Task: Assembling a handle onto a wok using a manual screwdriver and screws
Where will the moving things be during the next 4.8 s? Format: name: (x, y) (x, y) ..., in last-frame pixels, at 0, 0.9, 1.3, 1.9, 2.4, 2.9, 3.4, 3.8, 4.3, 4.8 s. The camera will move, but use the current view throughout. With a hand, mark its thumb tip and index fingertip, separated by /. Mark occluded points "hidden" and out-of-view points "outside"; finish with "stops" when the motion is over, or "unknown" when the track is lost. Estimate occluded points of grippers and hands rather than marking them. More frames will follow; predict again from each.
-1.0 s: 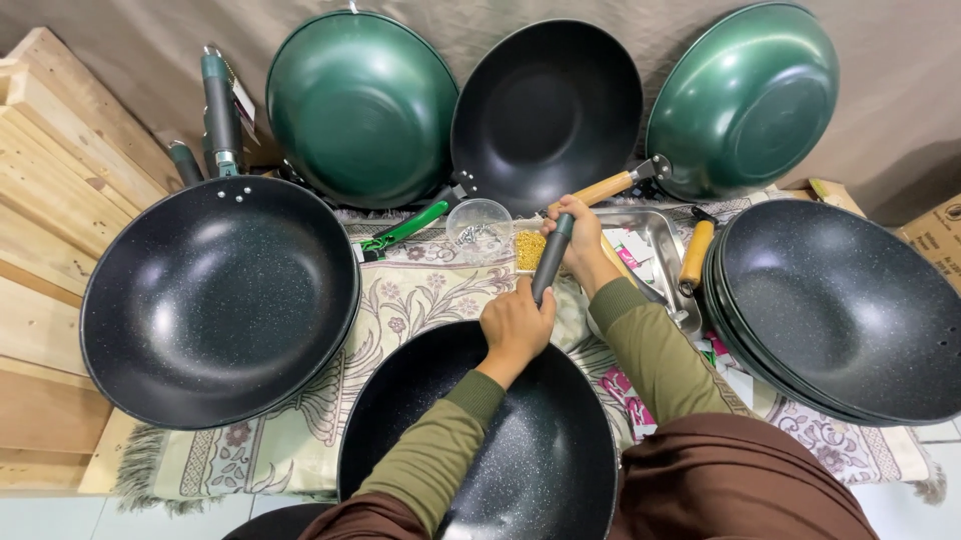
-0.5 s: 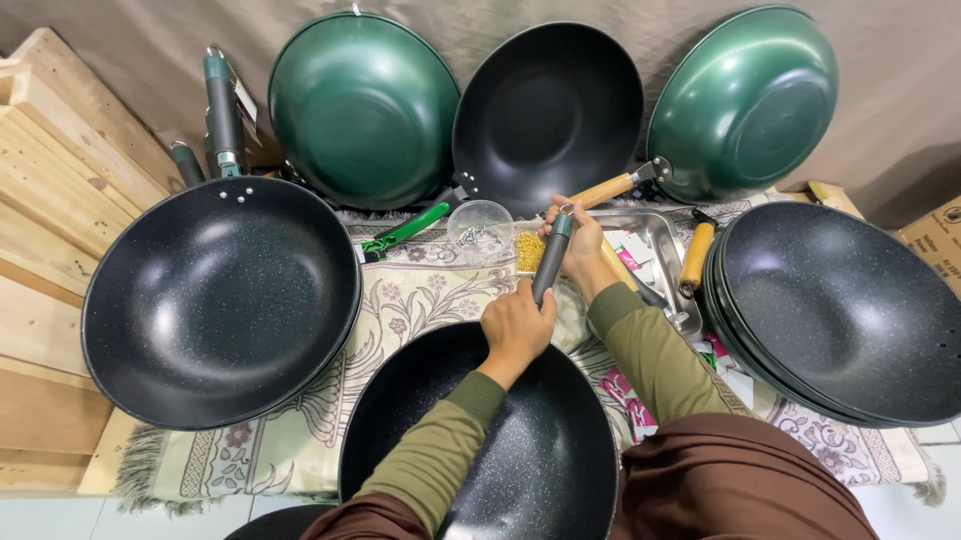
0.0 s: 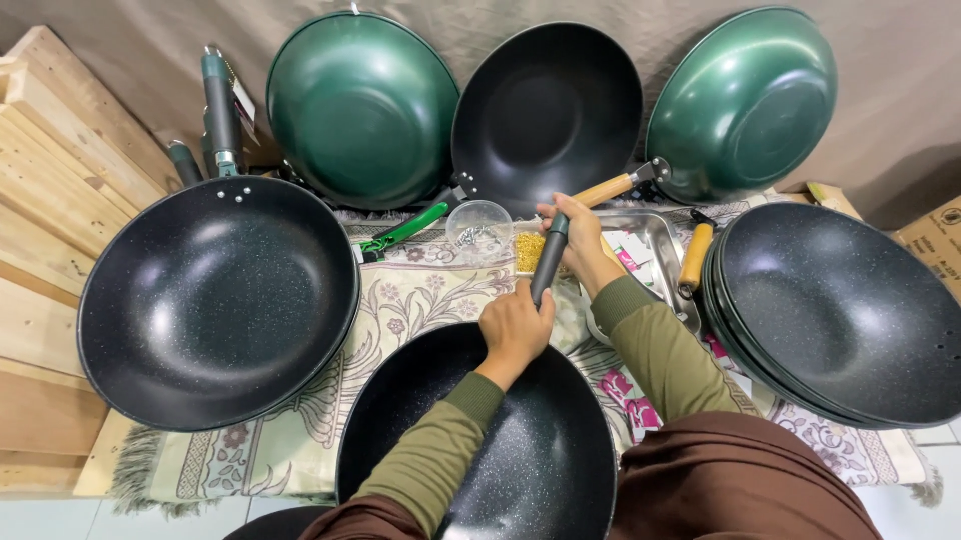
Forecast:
left hand: (549, 293)/(528, 299) (547, 295)/(528, 296) (547, 294)/(527, 295) (546, 298)/(527, 299) (545, 300)/(526, 300) (553, 313)/(523, 306) (534, 332)/(541, 282) (528, 341)/(552, 312) (528, 347)/(548, 317) (538, 352)/(547, 288)
right hand: (557, 198)/(555, 197) (576, 201)/(549, 198) (579, 200)/(548, 196) (550, 207)/(546, 203) (570, 202)/(545, 199) (553, 211)/(544, 203) (556, 200)/(551, 199) (577, 203)/(554, 198) (562, 195)/(546, 199) (550, 208)/(560, 204)

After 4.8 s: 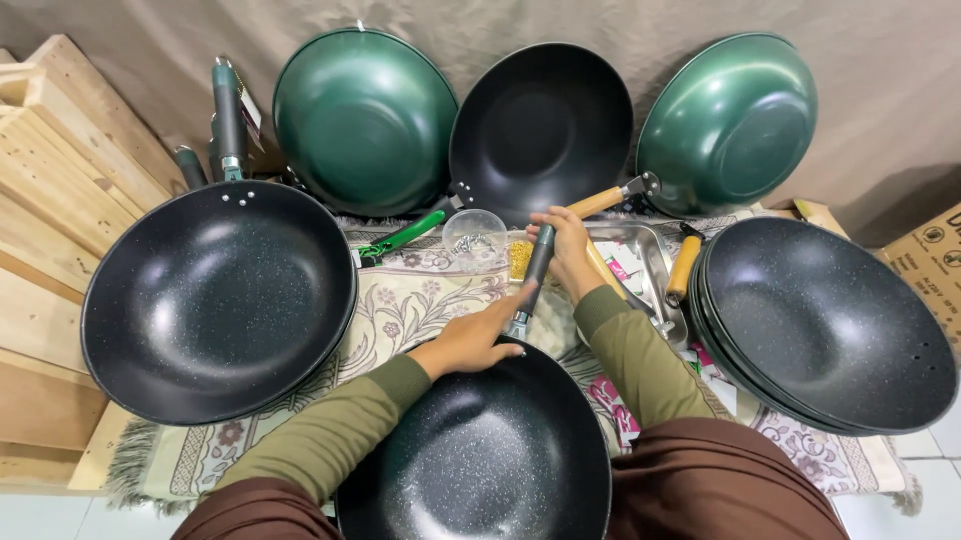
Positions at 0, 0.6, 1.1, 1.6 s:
left hand: (525, 350)/(536, 288) (527, 310)/(514, 311) (525, 309)/(512, 311) (526, 310)/(511, 324)
right hand: (543, 214)/(552, 210) (540, 216)/(537, 209) (557, 200)/(539, 208) (536, 215)/(545, 188)

